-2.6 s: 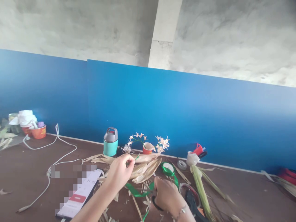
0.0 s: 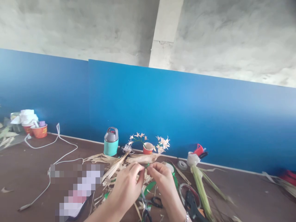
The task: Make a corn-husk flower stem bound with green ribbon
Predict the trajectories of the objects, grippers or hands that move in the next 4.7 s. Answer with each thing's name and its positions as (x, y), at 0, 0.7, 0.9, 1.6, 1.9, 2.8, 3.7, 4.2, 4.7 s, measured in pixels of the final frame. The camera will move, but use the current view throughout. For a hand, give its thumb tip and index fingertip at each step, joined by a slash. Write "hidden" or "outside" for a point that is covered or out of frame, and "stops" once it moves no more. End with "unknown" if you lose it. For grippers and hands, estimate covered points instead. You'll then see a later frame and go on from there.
black-handled scissors: (147, 206) (147, 206) (145, 205) (148, 202) (160, 199) (146, 171) (145, 171) (146, 172) (148, 172)
green-wrapped corn-husk flower stem: (146, 167) (140, 162) (139, 161) (129, 178) (128, 178) (134, 184) (138, 186) (139, 189) (137, 190)
left hand: (141, 170)/(144, 174) (142, 162)/(140, 168) (140, 160)/(139, 164) (138, 156)/(134, 165) (137, 155)/(134, 165) (142, 162)/(141, 163) (143, 164)/(142, 169) (144, 167)/(144, 171) (144, 168)/(143, 172)
right hand: (149, 167)/(149, 174) (151, 178)/(150, 185) (153, 215)/(148, 196) (159, 209)/(150, 199) (168, 204)/(157, 196) (152, 177)/(143, 165) (153, 180)/(142, 167) (152, 180)/(144, 170) (154, 178)/(144, 173)

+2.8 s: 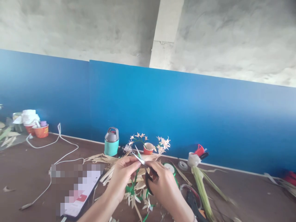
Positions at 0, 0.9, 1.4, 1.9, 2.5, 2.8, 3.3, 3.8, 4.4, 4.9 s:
black-handled scissors: (146, 171) (145, 172) (146, 172) (148, 173) (148, 173) (148, 172) (156, 173) (149, 196) (151, 204) (151, 204)
green-wrapped corn-husk flower stem: (134, 184) (138, 186) (139, 189) (137, 191) (135, 191) (133, 191) (135, 182) (135, 180) (143, 172) (141, 180)
left hand: (142, 162)/(141, 164) (143, 164)/(142, 169) (145, 167)/(145, 171) (145, 168)/(144, 172) (145, 170)/(144, 173) (145, 170)/(145, 174) (143, 164)/(141, 169) (144, 163)/(143, 166) (148, 173)/(148, 179) (150, 172)/(145, 180)
right hand: (152, 177)/(144, 166) (153, 180)/(143, 167) (152, 180)/(144, 170) (154, 179)/(144, 173) (154, 180)/(145, 176) (156, 181)/(146, 175) (152, 170)/(150, 164) (151, 207)/(151, 197) (148, 168)/(146, 171) (151, 169)/(148, 174)

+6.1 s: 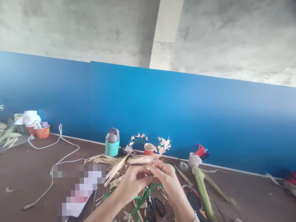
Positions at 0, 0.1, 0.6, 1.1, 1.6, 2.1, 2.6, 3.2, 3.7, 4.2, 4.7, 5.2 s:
green-wrapped corn-husk flower stem: (146, 190) (147, 191) (149, 191) (148, 193) (144, 182) (153, 182) (158, 187) (158, 188) (157, 184) (163, 171) (154, 175) (153, 179)
left hand: (155, 177)/(154, 181) (155, 177)/(154, 183) (152, 181)/(156, 187) (152, 179)/(152, 189) (146, 165)/(146, 169) (141, 161)/(143, 164) (142, 162)/(143, 166) (144, 162)/(143, 171) (145, 163)/(144, 169) (137, 154)/(137, 161) (145, 163)/(143, 169) (143, 161)/(142, 167)
right hand: (150, 166)/(153, 175) (149, 167)/(152, 175) (152, 170)/(153, 176) (151, 172)/(148, 173) (147, 175)/(145, 165) (150, 172)/(149, 174) (151, 171)/(149, 172) (150, 169)/(149, 173) (151, 170)/(149, 174) (156, 166)/(154, 170) (154, 169)/(150, 173) (152, 170)/(150, 173)

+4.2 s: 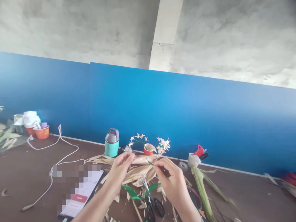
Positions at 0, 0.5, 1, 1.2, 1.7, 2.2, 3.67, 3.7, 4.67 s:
green-wrapped corn-husk flower stem: (162, 171) (153, 175) (152, 179) (152, 188) (149, 187) (152, 186) (143, 166) (142, 166) (134, 158)
left hand: (136, 154)/(137, 161) (144, 163)/(142, 169) (142, 161)/(141, 168) (144, 162)/(142, 170) (144, 165)/(141, 172) (142, 160)/(143, 162) (142, 168)/(145, 176) (141, 167)/(144, 174) (136, 159)/(135, 171)
right hand: (155, 166)/(153, 170) (153, 169)/(149, 173) (151, 170)/(149, 173) (150, 171)/(146, 171) (151, 171)/(147, 173) (151, 169)/(146, 171) (154, 171)/(150, 176) (154, 177)/(151, 182) unknown

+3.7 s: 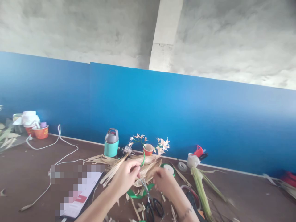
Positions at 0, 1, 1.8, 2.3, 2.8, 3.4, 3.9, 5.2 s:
black-handled scissors: (151, 202) hidden (145, 171) (145, 172) (145, 172) (146, 172) stops
green-wrapped corn-husk flower stem: (142, 166) (134, 158) (131, 163) (134, 161) stops
left hand: (141, 167)/(144, 174) (135, 159)/(135, 171) (132, 165)/(133, 174) (132, 166)/(133, 175) (131, 166)/(132, 173) (129, 165)/(133, 170) (129, 165)/(134, 166) (129, 166)/(135, 165)

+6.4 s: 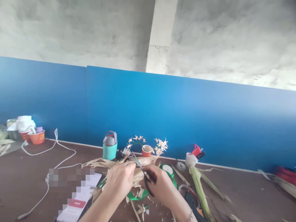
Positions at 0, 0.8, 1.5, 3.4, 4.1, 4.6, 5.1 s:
black-handled scissors: (145, 175) (157, 213) (151, 214) (148, 214) stops
green-wrapped corn-husk flower stem: (136, 162) (100, 205) (109, 197) (118, 175) (115, 173) (121, 178) (123, 179)
left hand: (128, 167)/(131, 175) (124, 188)/(135, 184) (133, 200)/(143, 197) (128, 180)/(131, 180) (126, 177)/(129, 177) (130, 183)/(132, 186) (131, 184)/(133, 186)
right hand: (148, 182)/(142, 175) (153, 203)/(150, 204) (156, 202)/(150, 188) unknown

